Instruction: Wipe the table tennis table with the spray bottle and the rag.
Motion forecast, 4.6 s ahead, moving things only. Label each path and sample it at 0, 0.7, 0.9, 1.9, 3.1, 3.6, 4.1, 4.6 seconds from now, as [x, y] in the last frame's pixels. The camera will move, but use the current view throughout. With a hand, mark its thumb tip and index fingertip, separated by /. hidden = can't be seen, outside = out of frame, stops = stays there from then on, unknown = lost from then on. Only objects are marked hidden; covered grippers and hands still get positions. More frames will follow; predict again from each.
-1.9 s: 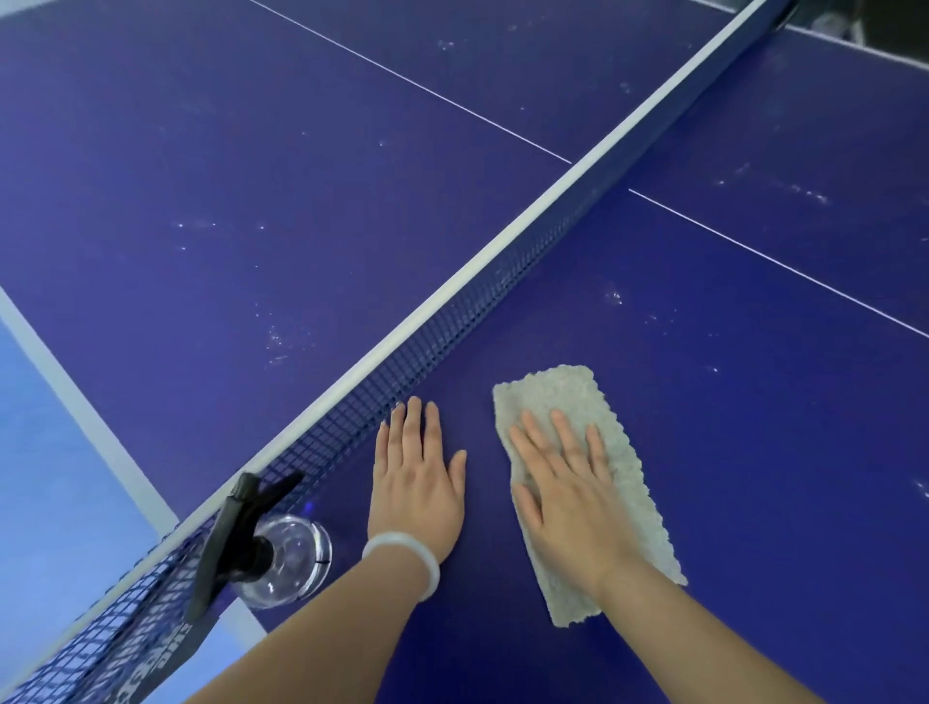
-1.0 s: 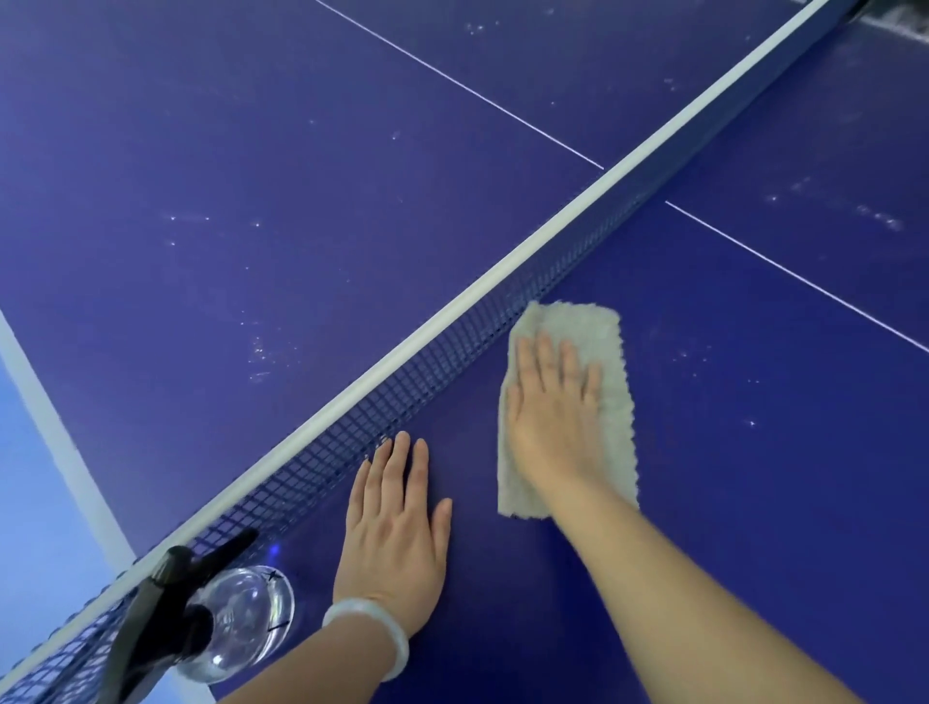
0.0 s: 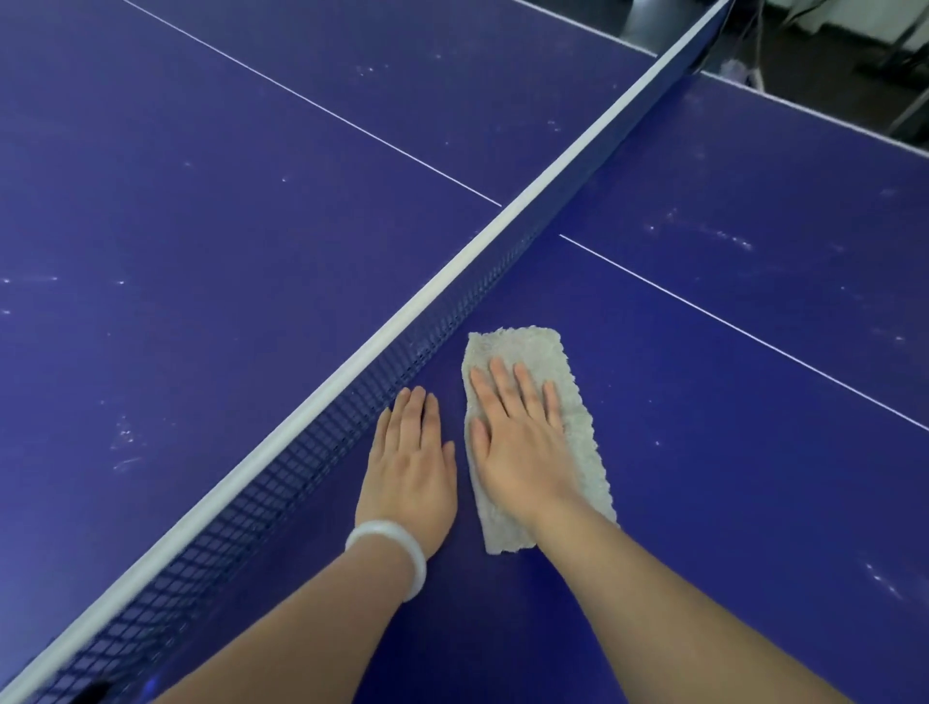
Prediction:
light grey rag with scalloped edges: [533, 435] [556, 316] [613, 337] [633, 430] [794, 434] [805, 433] [827, 456] [767, 499]
left hand: [443, 434]/[425, 390] [453, 439]/[427, 399] [451, 435]/[427, 395] [453, 439]/[426, 394] [594, 513]/[558, 458] [596, 511]/[559, 459] [600, 512]/[562, 456] [603, 507]/[568, 449]
right hand: [482, 413]/[482, 366] [519, 289]/[529, 259] [583, 305]/[609, 284] [596, 393]/[612, 356] [758, 397]/[772, 370] [769, 395]/[796, 369] [789, 412]/[817, 387] [722, 455]/[745, 418]

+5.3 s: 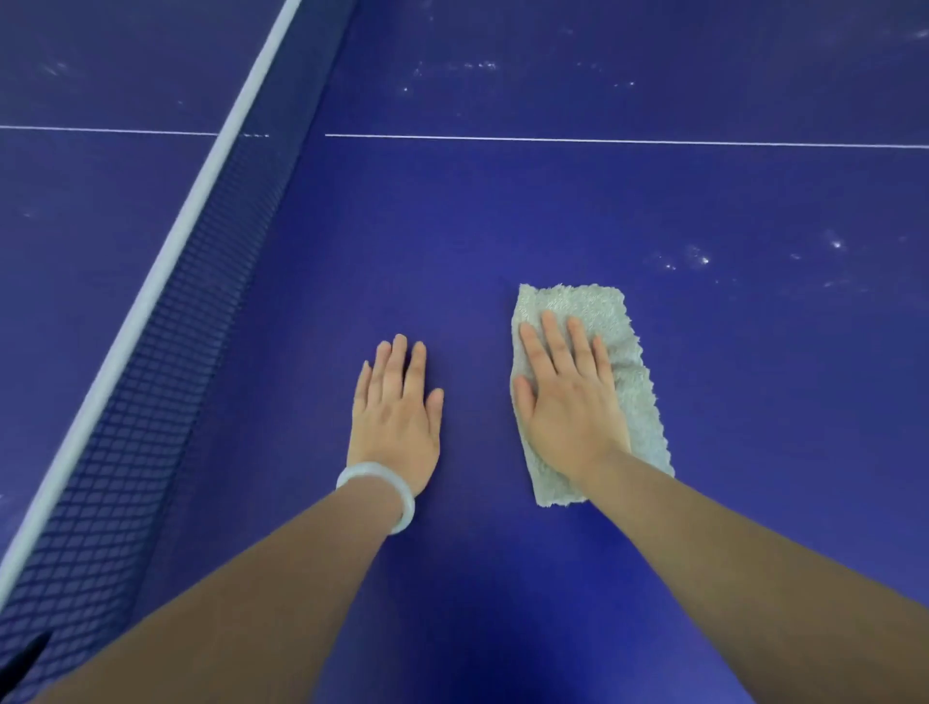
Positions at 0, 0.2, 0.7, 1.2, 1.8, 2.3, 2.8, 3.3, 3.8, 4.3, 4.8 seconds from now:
light grey rag with scalloped edges: [586, 392] [586, 391] [642, 475] [681, 582] [698, 700] outside outside outside outside outside outside
left hand: [430, 386]/[411, 348] [403, 554]/[386, 501] [398, 603]/[379, 536] [397, 606]/[378, 534] [413, 600]/[397, 541] [620, 673]/[554, 590] [617, 663]/[556, 587] [623, 668]/[559, 588] [776, 671]/[730, 592] [826, 653]/[737, 580] [830, 652]/[733, 580]
right hand: [527, 374]/[536, 326] [526, 373]/[538, 323] [587, 446]/[607, 394] [615, 546]/[632, 480] [622, 655]/[634, 574] outside/[816, 669] outside/[803, 697] outside/[804, 688] outside outside outside

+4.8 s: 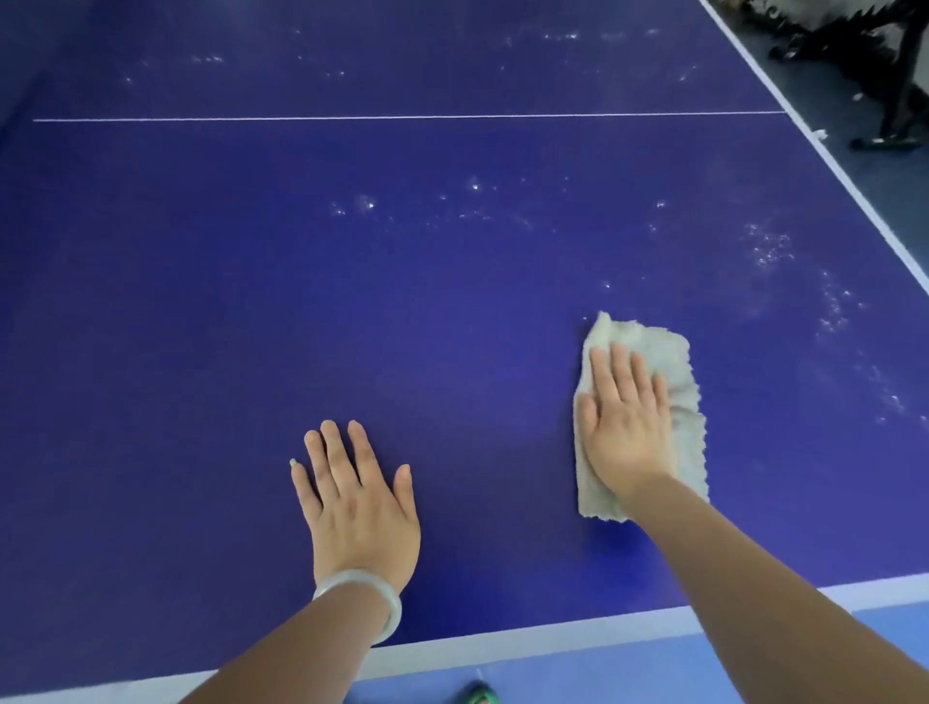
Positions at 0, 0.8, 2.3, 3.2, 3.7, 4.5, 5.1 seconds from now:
light grey rag with scalloped edges: [640, 420] [519, 424] [670, 525] [696, 527] [789, 419] [773, 426] [821, 422]
left hand: [395, 468]/[346, 437] [395, 469]/[347, 439] [396, 469]/[346, 436] [588, 435]/[537, 395] stops
right hand: [592, 394]/[602, 353] [463, 404]/[470, 358] [622, 499]/[623, 446] [635, 505]/[630, 448] [747, 389]/[754, 351] [719, 419]/[697, 376] [770, 404]/[761, 364]

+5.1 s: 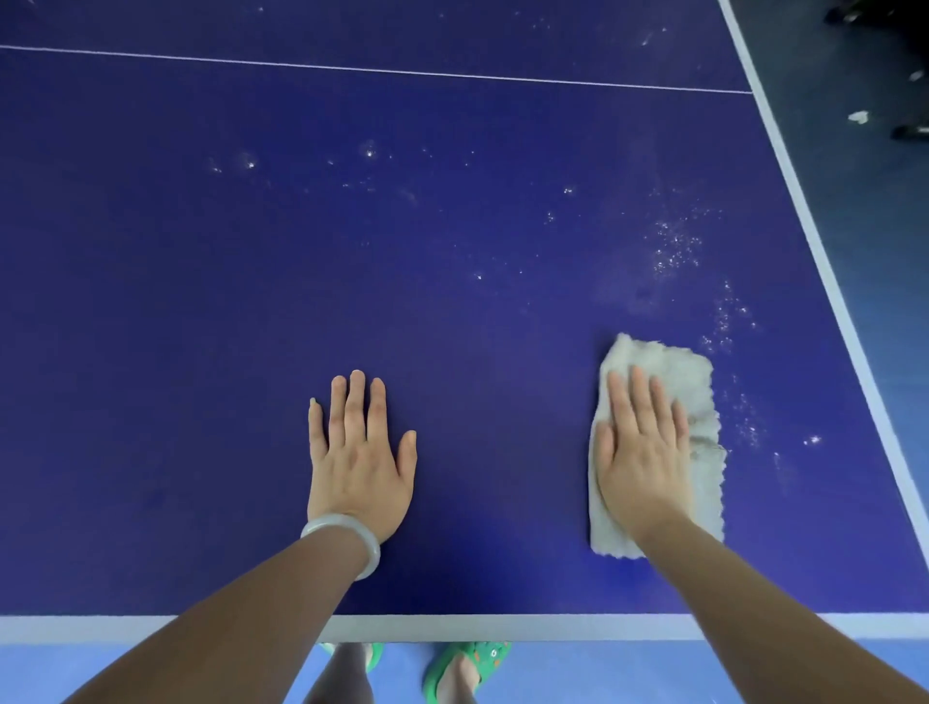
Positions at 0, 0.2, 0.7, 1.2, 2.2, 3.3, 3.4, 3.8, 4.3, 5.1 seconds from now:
light grey rag with scalloped edges: [658, 449] [559, 452] [666, 504] [666, 506] [865, 419] [879, 475] [855, 416] [784, 378] [791, 370] [809, 293]
left hand: [404, 431]/[369, 387] [405, 431]/[368, 387] [404, 430]/[369, 385] [459, 437]/[443, 390] [577, 415]/[526, 375] stops
right hand: [611, 423]/[620, 379] [515, 424]/[536, 377] [613, 479]/[620, 429] [612, 479]/[619, 429] [815, 398]/[811, 353] [841, 466]/[824, 414] [826, 403]/[812, 356] [740, 353]/[740, 309] [752, 345]/[755, 305] [790, 265]/[803, 236]

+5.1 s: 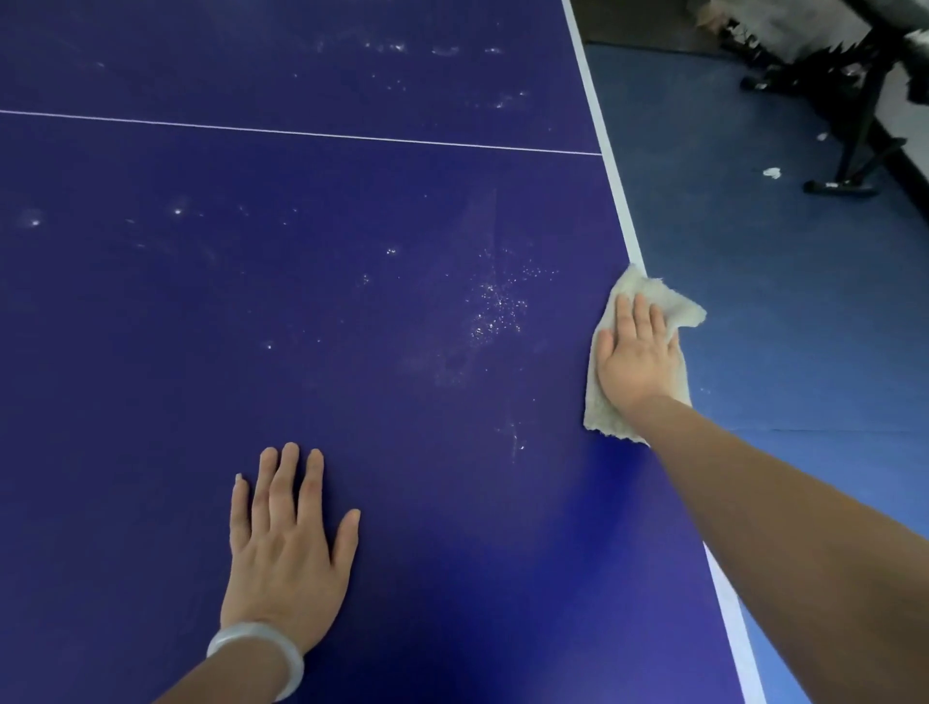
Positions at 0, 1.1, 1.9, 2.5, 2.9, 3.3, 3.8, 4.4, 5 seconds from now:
light grey rag with scalloped edges: [639, 360] [479, 426] [591, 383] [492, 506] [466, 424] [386, 408] [462, 430] [629, 427] [624, 307]
left hand: [348, 511]/[305, 466] [347, 510]/[307, 465] [346, 511]/[306, 466] [349, 511]/[310, 464] [348, 514]/[310, 465] [346, 514]/[309, 466] [345, 514]/[310, 467] [451, 431]/[424, 395] [470, 357]/[430, 333]
right hand: [614, 330]/[633, 299] [424, 414]/[423, 363] [559, 350]/[586, 316] [439, 487]/[450, 427] [422, 407]/[428, 359] [338, 410]/[327, 367] [411, 423]/[409, 371] [582, 408]/[587, 365] [586, 284]/[589, 249]

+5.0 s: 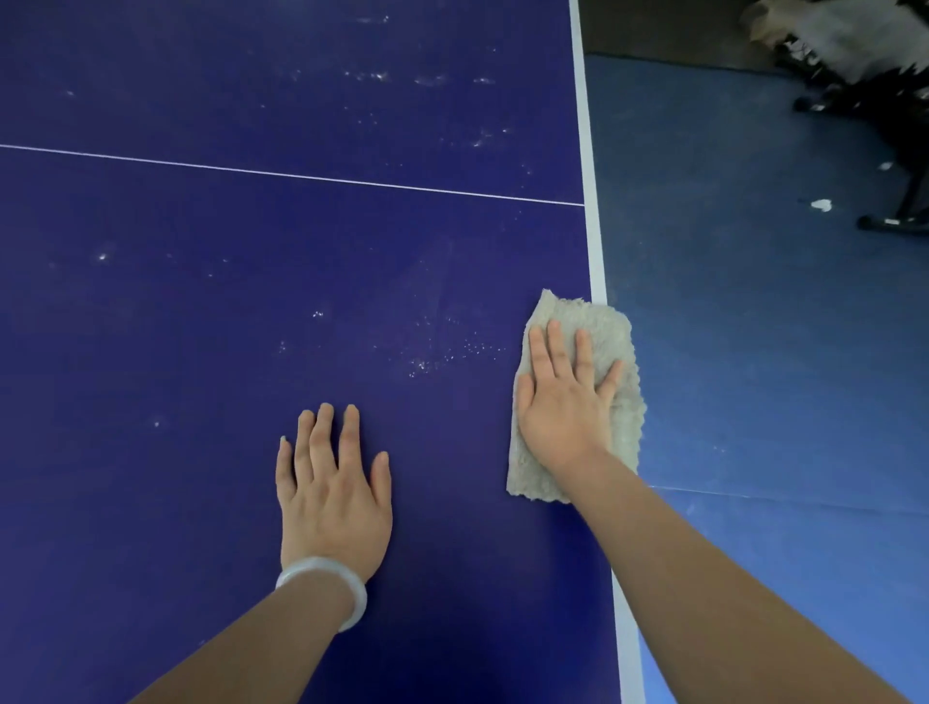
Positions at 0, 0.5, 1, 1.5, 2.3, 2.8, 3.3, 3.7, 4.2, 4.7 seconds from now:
light grey rag with scalloped edges: [576, 399] [552, 324] [539, 248] [545, 255] [535, 325] [548, 352] [470, 386] [466, 398] [473, 398] [393, 296]
left hand: [376, 456]/[343, 417] [365, 454]/[343, 418] [366, 454]/[344, 421] [364, 455]/[343, 421] [365, 455]/[343, 423] [366, 457]/[343, 423] [368, 460]/[349, 428] [239, 490]/[243, 442] [257, 484]/[275, 426] [255, 482]/[278, 428]
right hand: [533, 370]/[544, 326] [512, 296]/[529, 261] [497, 229]/[502, 199] [503, 237]/[506, 208] [488, 308]/[483, 270] [504, 329]/[512, 288] [429, 354]/[454, 311] [423, 364]/[452, 321] [436, 358]/[467, 319] [347, 277]/[358, 239]

